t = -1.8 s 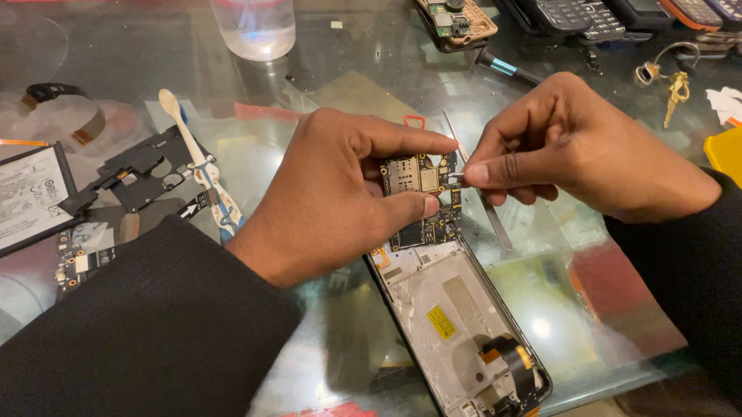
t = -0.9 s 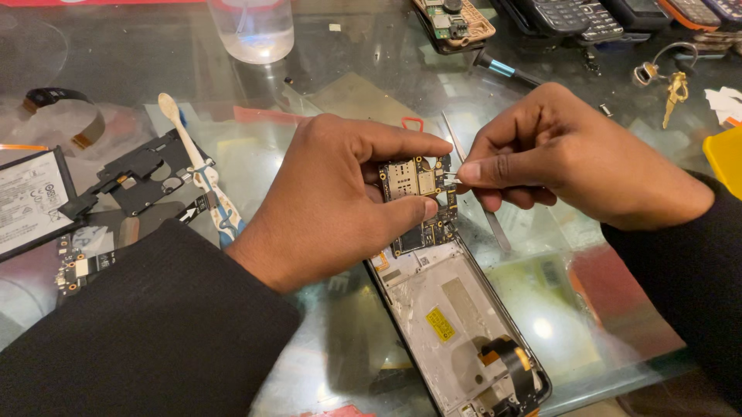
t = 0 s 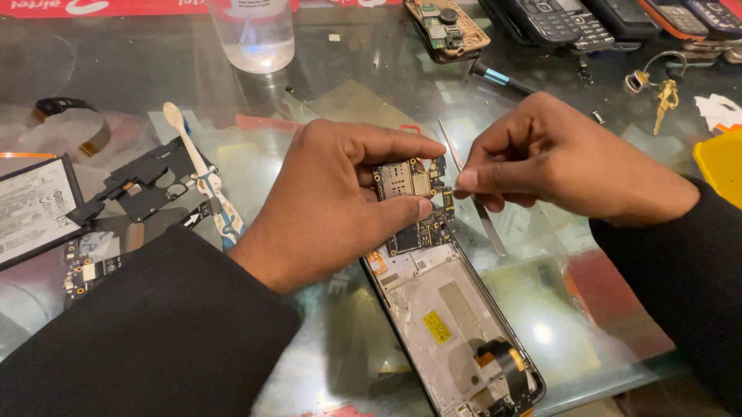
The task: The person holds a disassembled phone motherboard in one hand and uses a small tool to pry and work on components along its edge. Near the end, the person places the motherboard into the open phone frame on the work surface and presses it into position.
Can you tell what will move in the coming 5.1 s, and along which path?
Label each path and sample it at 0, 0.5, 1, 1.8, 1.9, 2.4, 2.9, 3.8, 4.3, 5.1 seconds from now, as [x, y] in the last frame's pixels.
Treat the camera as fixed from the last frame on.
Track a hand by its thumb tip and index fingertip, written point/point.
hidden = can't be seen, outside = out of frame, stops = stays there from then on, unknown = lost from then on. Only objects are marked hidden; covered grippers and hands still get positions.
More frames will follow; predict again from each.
phone motherboard: [413, 203] [417, 217] [402, 195] [366, 133] [366, 131] [370, 132] [370, 131] [384, 153] [407, 200] [403, 211]
open phone frame with black screen: [450, 317] [450, 317] [450, 317] [521, 279] [558, 262] [518, 231] [704, 153] [436, 317] [424, 311] [424, 311]
metal tweezers: [454, 188] [514, 97] hidden hidden hidden [634, 350] hidden hidden hidden [490, 154]
left hand: [426, 206]/[442, 156] [425, 221]/[442, 168] [414, 202]/[424, 138] [373, 122]/[363, 68] [369, 121]/[360, 70] [376, 120]/[368, 71] [376, 119]/[365, 66] [399, 145]/[394, 89] [418, 197]/[423, 155] [401, 202]/[414, 155]
right hand: [468, 184]/[467, 201] [525, 94]/[507, 110] [495, 414]/[497, 322] [583, 364]/[565, 330] [603, 352]/[579, 353] [607, 278]/[585, 301] [725, 361]/[704, 360] [516, 408]/[502, 368] [537, 272]/[516, 229] [448, 163]/[445, 160]

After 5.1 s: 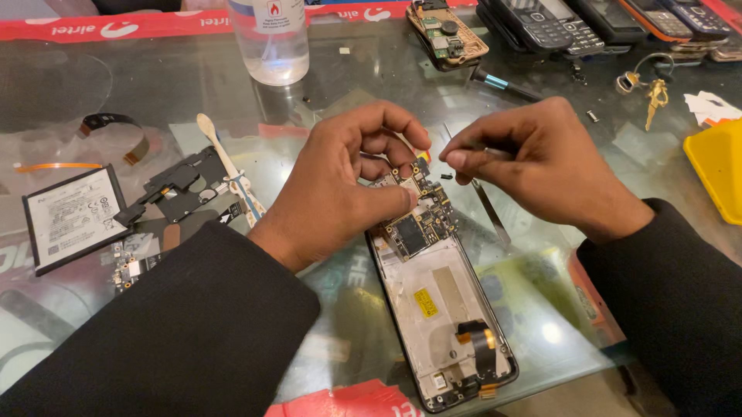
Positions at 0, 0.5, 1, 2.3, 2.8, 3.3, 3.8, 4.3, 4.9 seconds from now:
phone motherboard: [413, 208] [433, 202] [425, 208] [410, 221] [408, 215] [408, 217] [408, 220] stops
metal tweezers: [493, 154] [504, 152] [494, 155] [472, 165] [468, 174] [468, 180] [470, 175] [467, 166] [468, 175]
left hand: [411, 200]/[422, 156] [418, 178]/[411, 166] [395, 165]/[415, 162] [415, 271]/[418, 199] [406, 245]/[402, 199] [412, 258]/[398, 208] [407, 237]/[416, 199] [410, 236]/[420, 182] [380, 193]/[402, 179]
right hand: [453, 163]/[450, 161] [468, 180]/[453, 167] [462, 182]/[449, 171] [448, 180]/[435, 169] [443, 195]/[425, 180] [443, 200]/[433, 180] [450, 200]/[432, 178] [450, 185]/[433, 172] [434, 212]/[425, 182]

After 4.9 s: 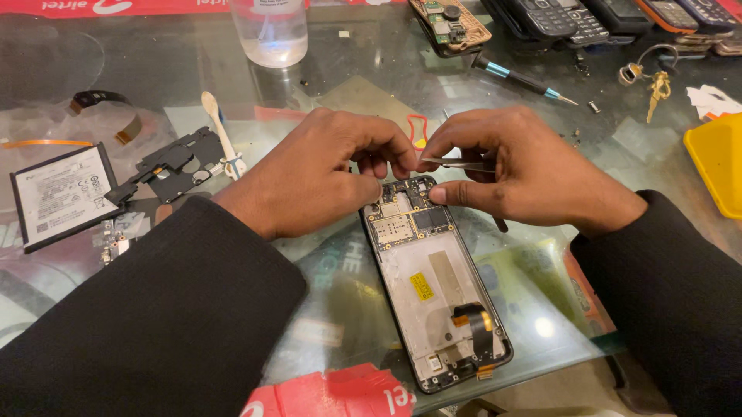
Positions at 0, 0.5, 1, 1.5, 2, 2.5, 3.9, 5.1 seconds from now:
phone motherboard: [408, 214] [409, 216] [415, 217] [414, 215] [412, 214] [422, 200] [436, 172] [410, 210]
metal tweezers: [466, 164] [470, 168] [470, 166] [469, 167] [482, 157] [485, 148] [497, 131] [484, 162]
left hand: [377, 181]/[400, 168] [366, 254]/[410, 183] [377, 252]/[423, 182] [378, 232]/[419, 183] [389, 263]/[419, 178] [392, 230]/[406, 180] [434, 218]/[458, 137] [401, 249]/[423, 181]
right hand: [431, 201]/[423, 171] [437, 202]/[421, 174] [446, 205]/[431, 178] [435, 217]/[432, 178] [444, 180]/[446, 164] [457, 159]/[451, 152] [455, 151]/[449, 136] [454, 211]/[435, 178]

